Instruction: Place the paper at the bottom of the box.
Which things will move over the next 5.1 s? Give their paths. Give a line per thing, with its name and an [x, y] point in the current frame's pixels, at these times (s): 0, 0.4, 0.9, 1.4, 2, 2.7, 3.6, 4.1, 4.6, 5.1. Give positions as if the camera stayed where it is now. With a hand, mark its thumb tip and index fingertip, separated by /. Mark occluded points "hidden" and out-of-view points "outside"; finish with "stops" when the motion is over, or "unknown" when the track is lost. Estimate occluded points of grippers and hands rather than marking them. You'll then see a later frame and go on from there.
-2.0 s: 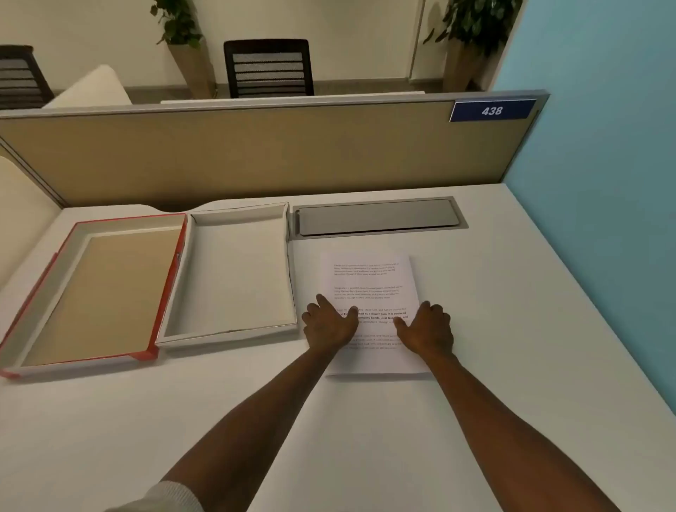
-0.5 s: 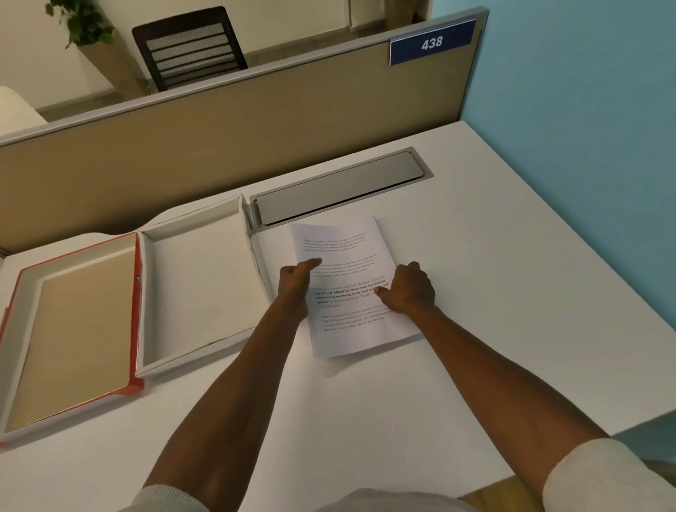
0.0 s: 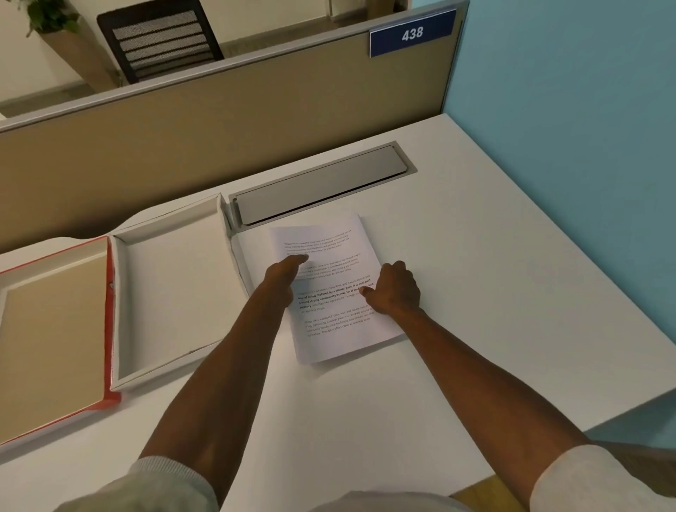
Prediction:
stack of printed white paper: [332, 285] [338, 283] [341, 281] [341, 279] [343, 289] [307, 300] [182, 273] [193, 276] stops
left hand: [308, 257]/[295, 265] [305, 254]/[295, 255] [299, 276]/[288, 263] [304, 303]/[284, 278] [294, 325]/[281, 297] [250, 350]/[232, 319] [123, 291]/[123, 287] [146, 291]/[138, 287] [150, 290]/[128, 275] [173, 302]/[144, 288]
right hand: [360, 288]/[384, 276] [358, 286]/[384, 268] [370, 239]/[378, 240] [370, 271]/[383, 252] [374, 306]/[389, 275] [331, 311]/[341, 288] [191, 261]/[211, 259] [202, 266]/[215, 258] [200, 278]/[214, 247] [185, 296]/[197, 275]

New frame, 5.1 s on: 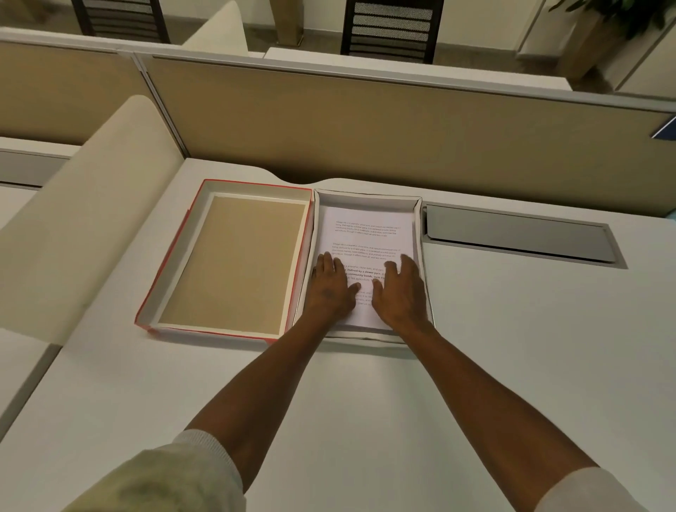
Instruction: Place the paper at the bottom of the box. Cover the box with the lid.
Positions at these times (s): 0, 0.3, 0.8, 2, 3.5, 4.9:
orange-edged box lid: [235, 260] [235, 260] [235, 260] [232, 260] [222, 210] [319, 253]
left hand: [357, 282]/[334, 255] [359, 285]/[339, 256] [281, 305]/[266, 282] [149, 315]/[140, 285] [170, 295]/[195, 297] [269, 354]/[215, 268]
right hand: [374, 284]/[388, 269] [369, 304]/[381, 285] [290, 333]/[295, 303] [240, 285]/[256, 273] [181, 156]/[174, 156] [360, 291]/[395, 258]

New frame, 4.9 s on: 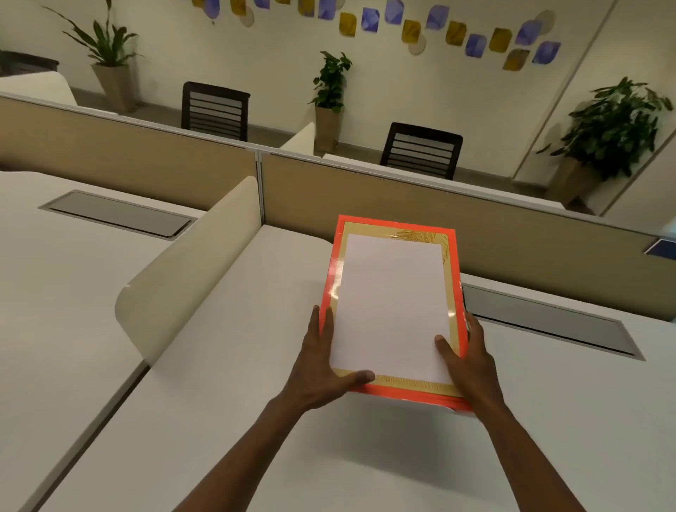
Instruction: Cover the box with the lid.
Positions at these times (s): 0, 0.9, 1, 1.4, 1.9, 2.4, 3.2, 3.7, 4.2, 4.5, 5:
orange-edged box lid: [394, 306] [437, 329] [436, 329] [437, 327] [440, 327] [447, 336] [435, 316] [434, 320] [430, 322] [425, 323] [424, 324]
left hand: [375, 375]/[327, 304] [414, 409]/[389, 335] [416, 408]/[389, 336] [418, 403]/[392, 333] [420, 405]/[395, 338] [434, 418]/[402, 345] [432, 395]/[398, 329] [430, 394]/[394, 328] [419, 395]/[389, 329] [403, 392]/[382, 324] [400, 393]/[380, 329]
right hand: [439, 336]/[465, 314] [462, 434]/[469, 350] [463, 428]/[468, 349] [464, 416]/[469, 343] [466, 418]/[472, 348] [477, 435]/[483, 360] [474, 401]/[473, 332] [473, 399]/[476, 329] [461, 402]/[474, 337] [446, 404]/[470, 342] [441, 405]/[469, 347]

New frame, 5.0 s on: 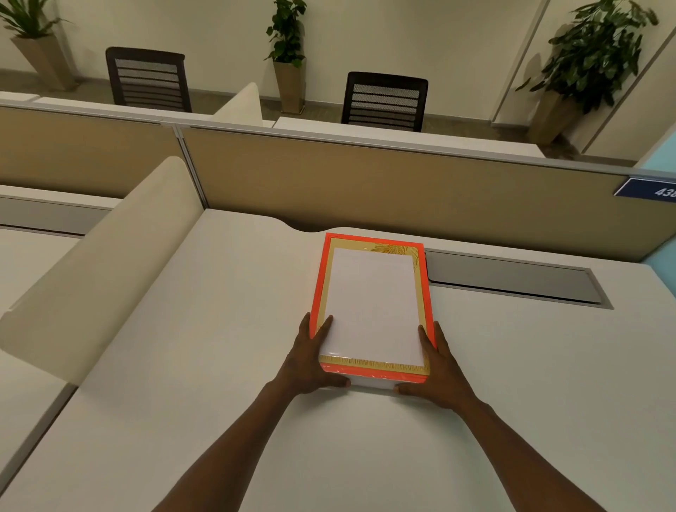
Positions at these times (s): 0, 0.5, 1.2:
left hand: [350, 382]/[327, 315] [350, 380]/[325, 320] [346, 381]/[336, 333]
right hand: [392, 390]/[423, 323] [391, 389]/[418, 332] [394, 389]/[416, 346]

